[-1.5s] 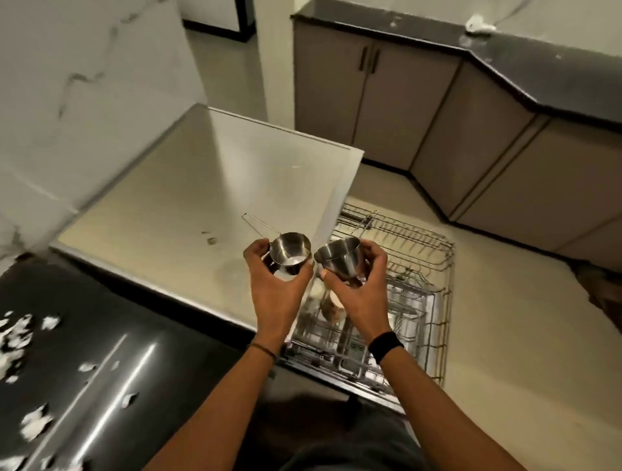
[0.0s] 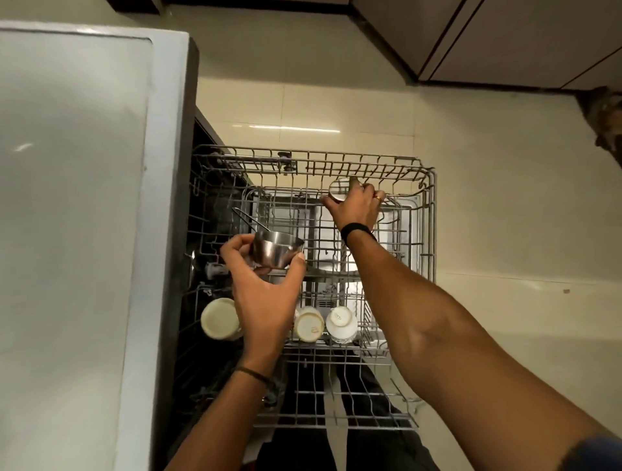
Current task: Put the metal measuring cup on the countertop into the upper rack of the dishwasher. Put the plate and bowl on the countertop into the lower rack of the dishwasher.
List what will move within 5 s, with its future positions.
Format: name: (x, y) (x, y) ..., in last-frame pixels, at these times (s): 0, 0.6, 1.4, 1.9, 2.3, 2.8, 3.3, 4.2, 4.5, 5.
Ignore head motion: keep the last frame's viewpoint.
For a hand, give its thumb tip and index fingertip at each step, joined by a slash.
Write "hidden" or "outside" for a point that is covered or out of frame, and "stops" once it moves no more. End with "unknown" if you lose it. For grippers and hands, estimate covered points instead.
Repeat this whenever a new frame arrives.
small metal measuring cup: (275, 249) (289, 201) (300, 186) stops
left hand: (299, 255)/(257, 238) (307, 207)/(277, 182) (313, 192)/(293, 183) (329, 228)/(311, 208) (392, 388)/(369, 334) outside outside outside outside (604, 328)/(548, 316)
right hand: (324, 196)/(353, 184) (345, 234)/(350, 220) (370, 242)/(369, 232) (380, 249)/(374, 237) (476, 346)/(456, 318) outside outside outside outside outside/(608, 218)

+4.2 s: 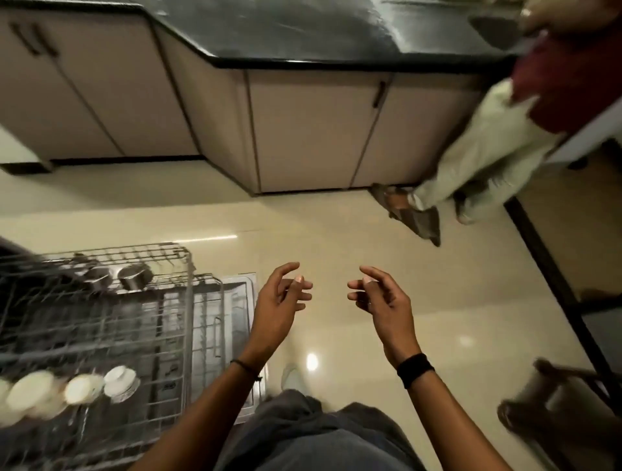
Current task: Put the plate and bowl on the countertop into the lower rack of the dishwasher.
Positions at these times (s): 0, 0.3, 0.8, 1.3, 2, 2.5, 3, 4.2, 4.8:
upper dishwasher wire rack: (83, 350) (83, 350) (83, 350) (83, 350) (101, 342) (2, 358) outside outside outside
left hand: (298, 276)/(300, 263) (205, 253)/(204, 241) (107, 302)/(99, 306) (165, 337)/(165, 335) (176, 346)/(183, 337) (90, 357)/(100, 349) outside outside (100, 315)/(86, 317)
right hand: (367, 279)/(360, 269) (262, 227)/(253, 221) (136, 244)/(124, 251) (169, 286)/(169, 294) (176, 310)/(185, 319) (95, 321)/(102, 330) outside outside (109, 256)/(98, 271)

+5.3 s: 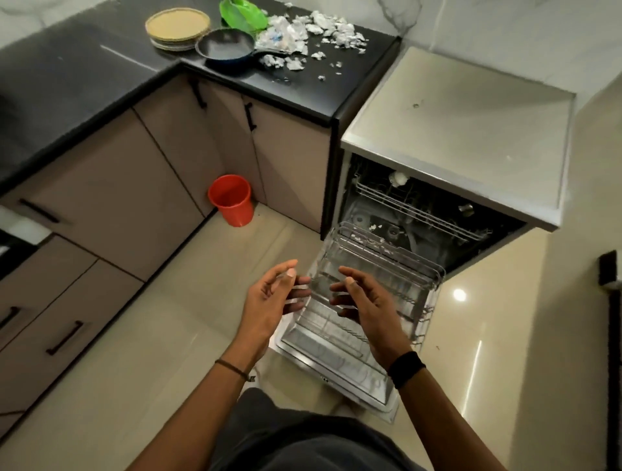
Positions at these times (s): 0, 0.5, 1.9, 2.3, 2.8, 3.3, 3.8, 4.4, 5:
blue frying pan with black interior: (225, 46) (225, 46) (225, 46) (223, 41) (229, 49) (242, 23) (261, 23) (265, 28) (314, 44)
green leaf-shaped plate: (244, 14) (244, 14) (244, 14) (244, 14) (244, 14) (244, 14) (241, 14) (230, 18) (283, 16)
left hand: (291, 274)/(298, 263) (95, 244)/(106, 234) (191, 52)/(199, 52) (175, 30)/(183, 32) (175, 24)/(182, 26) (204, 12)/(206, 11) (234, 37)/(249, 17) (224, 24)/(235, 19) (263, 26)/(279, 18)
right hand: (351, 282)/(340, 271) (160, 227)/(156, 220) (217, 48)/(219, 45) (198, 58)/(213, 37) (207, 61)/(211, 51) (212, 21)/(220, 16) (232, 18)/(240, 14) (236, 19)/(245, 19) (283, 26)/(298, 23)

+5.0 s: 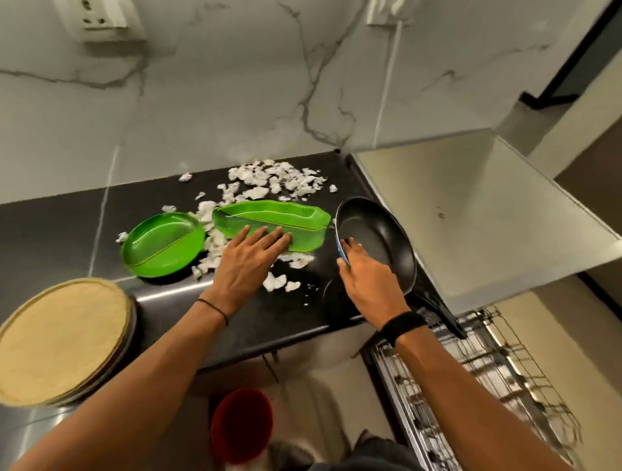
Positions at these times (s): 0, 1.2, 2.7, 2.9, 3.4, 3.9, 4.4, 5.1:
blue frying pan with black interior: (375, 247) outside (472, 346) (473, 345) (473, 345) (480, 345) stops
green leaf-shaped plate: (272, 224) (535, 365) (460, 355) stops
left hand: (265, 258)/(284, 237) (517, 384)/(534, 387) (461, 366)/(465, 369) (459, 365)/(464, 367) (465, 361)/(469, 367) (467, 365)/(473, 368) (468, 365)/(474, 369) (531, 374)/(527, 361)
right hand: (340, 259)/(343, 238) (621, 392)/(619, 399) (483, 341)/(490, 341) (485, 343)/(494, 340) (486, 344)/(499, 338) (497, 350)/(503, 346) (502, 364)/(498, 361) (548, 383)/(544, 376)

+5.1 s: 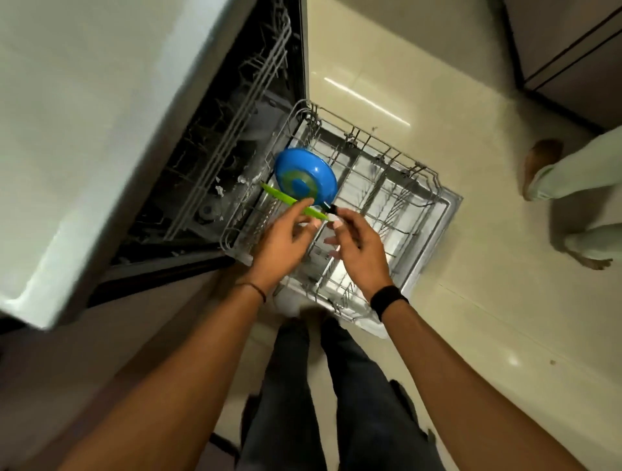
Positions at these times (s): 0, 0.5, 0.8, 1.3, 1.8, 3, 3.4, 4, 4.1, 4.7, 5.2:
left hand: (318, 222)/(314, 199) (255, 308)/(265, 270) (69, 374)/(84, 313) outside outside outside outside outside unknown
right hand: (336, 223)/(335, 209) (402, 300)/(381, 259) (239, 318)/(212, 271) outside unknown

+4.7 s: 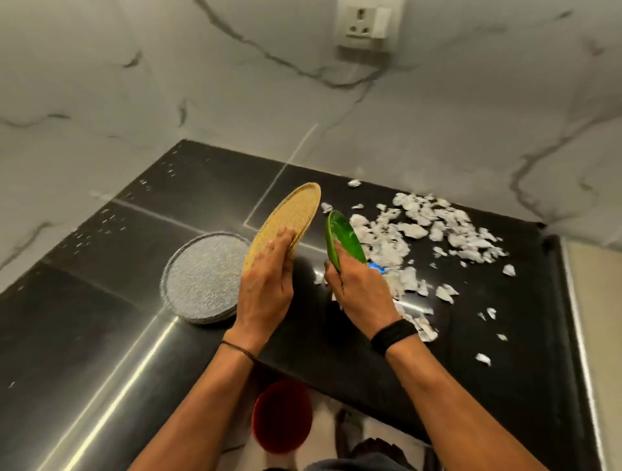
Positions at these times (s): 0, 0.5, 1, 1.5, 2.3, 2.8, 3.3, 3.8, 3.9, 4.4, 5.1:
round green shallow bowl: (345, 242) (561, 468) outside outside outside outside outside outside stops
tan speckled plate: (283, 229) (477, 400) outside outside outside outside outside outside outside outside outside
left hand: (292, 258)/(291, 228) (451, 437)/(482, 405) outside outside outside outside outside outside outside outside outside
right hand: (327, 263)/(332, 233) outside/(544, 464) outside outside outside outside outside outside outside outside outside

